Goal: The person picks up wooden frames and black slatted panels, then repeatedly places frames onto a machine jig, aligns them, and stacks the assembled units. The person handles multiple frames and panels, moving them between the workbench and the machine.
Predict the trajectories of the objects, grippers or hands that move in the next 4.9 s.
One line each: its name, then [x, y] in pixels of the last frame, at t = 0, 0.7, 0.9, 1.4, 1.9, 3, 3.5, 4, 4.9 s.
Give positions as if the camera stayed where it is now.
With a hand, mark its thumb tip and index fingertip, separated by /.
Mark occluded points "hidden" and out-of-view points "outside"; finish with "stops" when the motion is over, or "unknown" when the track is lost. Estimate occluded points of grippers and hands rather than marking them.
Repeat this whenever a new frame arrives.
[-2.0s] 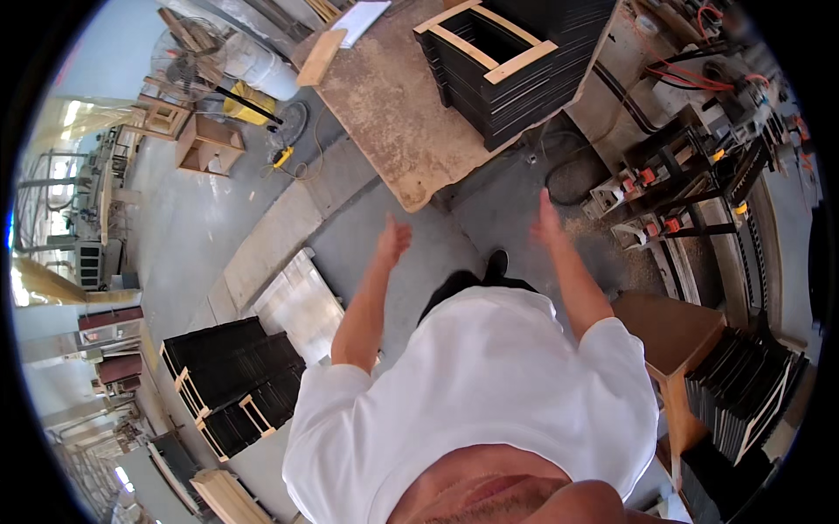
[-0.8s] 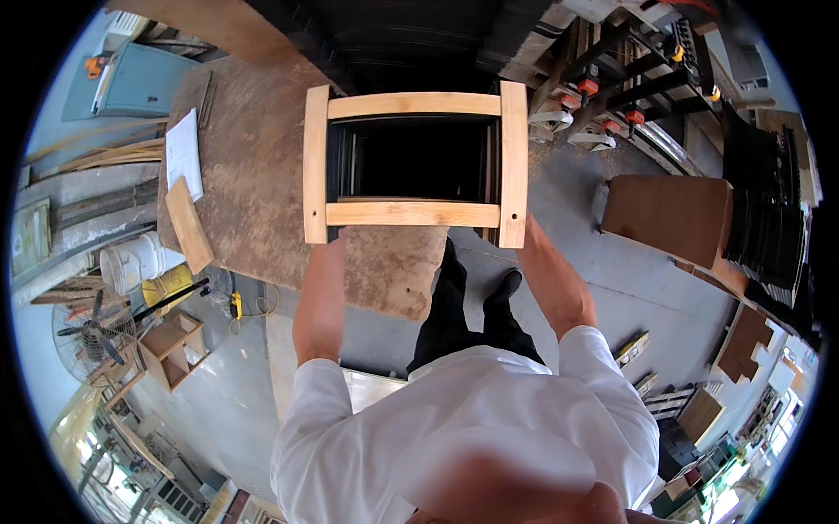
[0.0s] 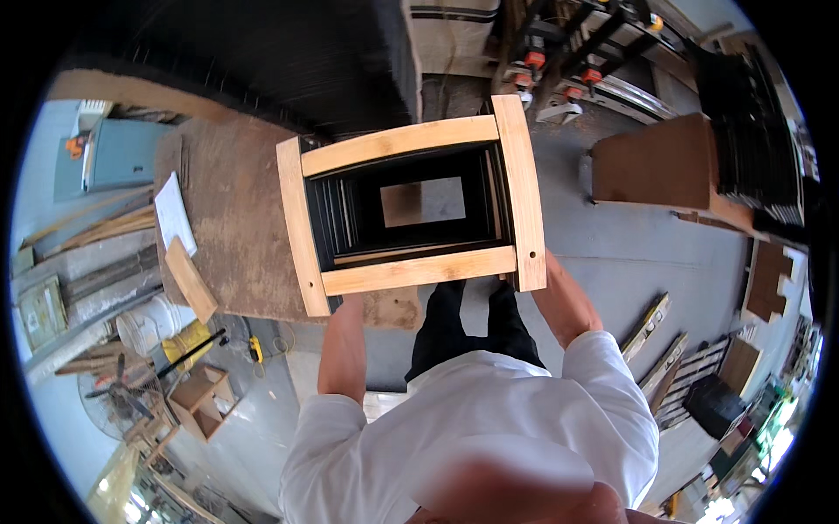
stack of black-edged wooden frames: [409, 207] [736, 264] [785, 323] hidden hidden hidden hidden hidden hidden
left hand: [332, 242]/[343, 234] [631, 197]/[627, 187] [744, 225]/[728, 212] unknown
right hand: [506, 163]/[471, 172] [732, 307]/[709, 278] [773, 331]/[759, 297] unknown

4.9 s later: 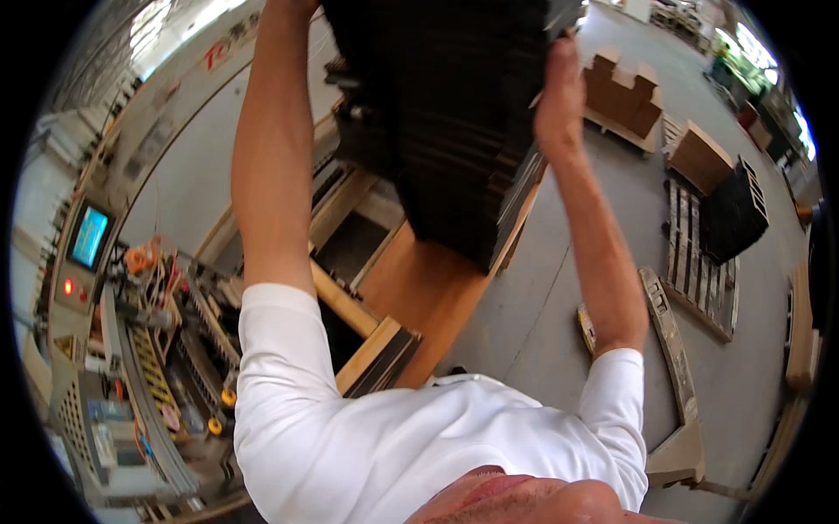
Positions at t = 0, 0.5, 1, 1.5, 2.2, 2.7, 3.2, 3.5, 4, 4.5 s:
stack of black-edged wooden frames: [446, 65] [270, 430] outside stops
short uneven stack of wooden frames: [364, 341] [364, 341] [364, 341] [357, 291] [361, 323] [342, 342] [340, 355] stops

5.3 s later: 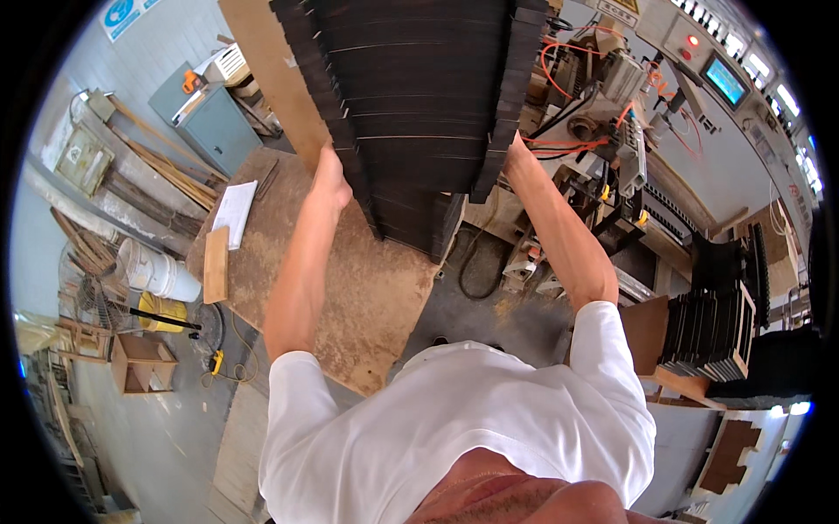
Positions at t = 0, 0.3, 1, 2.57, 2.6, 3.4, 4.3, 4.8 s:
stack of black-edged wooden frames: [419, 92] [469, 105] [698, 403] [718, 402] [717, 405] [721, 360] [722, 345] [724, 342]
left hand: [336, 124]/[366, 125] [364, 132]/[393, 131] [625, 348]/[631, 341] [692, 361]/[682, 366] [693, 361]/[683, 367] [682, 355]/[676, 350] [670, 398]/[677, 382] [673, 394]/[674, 383]
right hand: [492, 94]/[465, 96] [560, 119]/[518, 115] [704, 436]/[691, 411] [701, 435]/[697, 422] [701, 435]/[696, 422] [706, 415]/[700, 402] [707, 398]/[692, 395] [707, 395]/[692, 390]

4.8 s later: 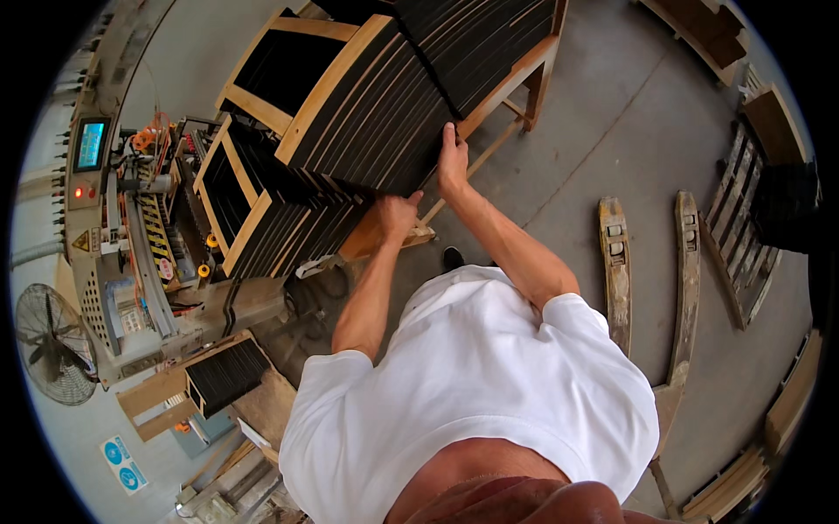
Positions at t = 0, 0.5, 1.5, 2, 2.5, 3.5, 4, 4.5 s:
stack of black-edged wooden frames: [343, 102] [343, 90] [374, 93] [369, 63] [336, 92] stops
left hand: [422, 194]/[406, 189] [413, 175]/[396, 182] [414, 179]/[400, 179] [382, 161]/[358, 145] [292, 117]/[264, 95] [308, 414]/[319, 401] [266, 416]/[275, 403] [248, 380]/[251, 375]
right hand: [449, 125]/[449, 136] [432, 125]/[437, 137] [456, 139]/[463, 125] [520, 190]/[526, 183] [536, 231]/[540, 228] [343, 319]/[354, 317] [258, 339]/[276, 330] [258, 326]/[266, 330]

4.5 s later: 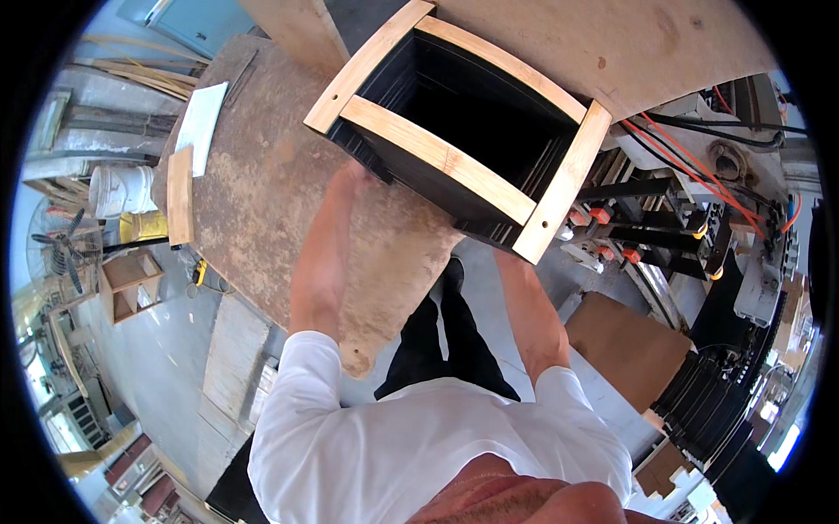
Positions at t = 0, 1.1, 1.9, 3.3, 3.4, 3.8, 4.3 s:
stack of black-edged wooden frames: [459, 131] [453, 192] [673, 369] [724, 486] [724, 483] [722, 475] [743, 477]
left hand: [384, 139]/[394, 142] [387, 179]/[396, 182] [589, 278]/[587, 273] [758, 453]/[750, 450] [757, 452]/[749, 449] [760, 441]/[753, 440] [763, 435]/[745, 447]
right hand: [526, 192]/[501, 187] [527, 203]/[496, 194] [649, 414]/[643, 389] [718, 509]/[712, 496] [717, 507]/[711, 496] [712, 504]/[708, 493] [708, 502]/[719, 483]

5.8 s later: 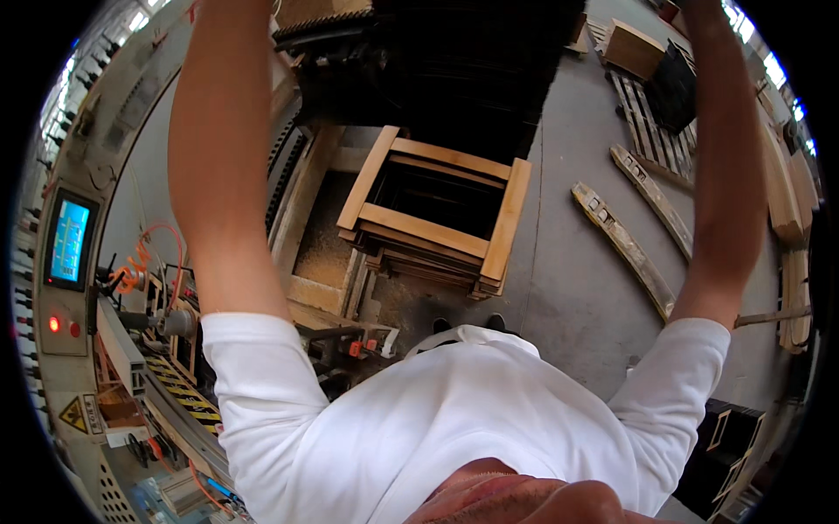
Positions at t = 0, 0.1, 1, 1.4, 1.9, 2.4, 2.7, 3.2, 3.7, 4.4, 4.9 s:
single wooden frame: hidden hidden [423, 193] [423, 193] [423, 193] [423, 193] [423, 216] [261, 347] [284, 320] [235, 363] [247, 373]
single wooden frame: hidden hidden hidden hidden hidden hidden hidden hidden [191, 338] [253, 383] [256, 378]

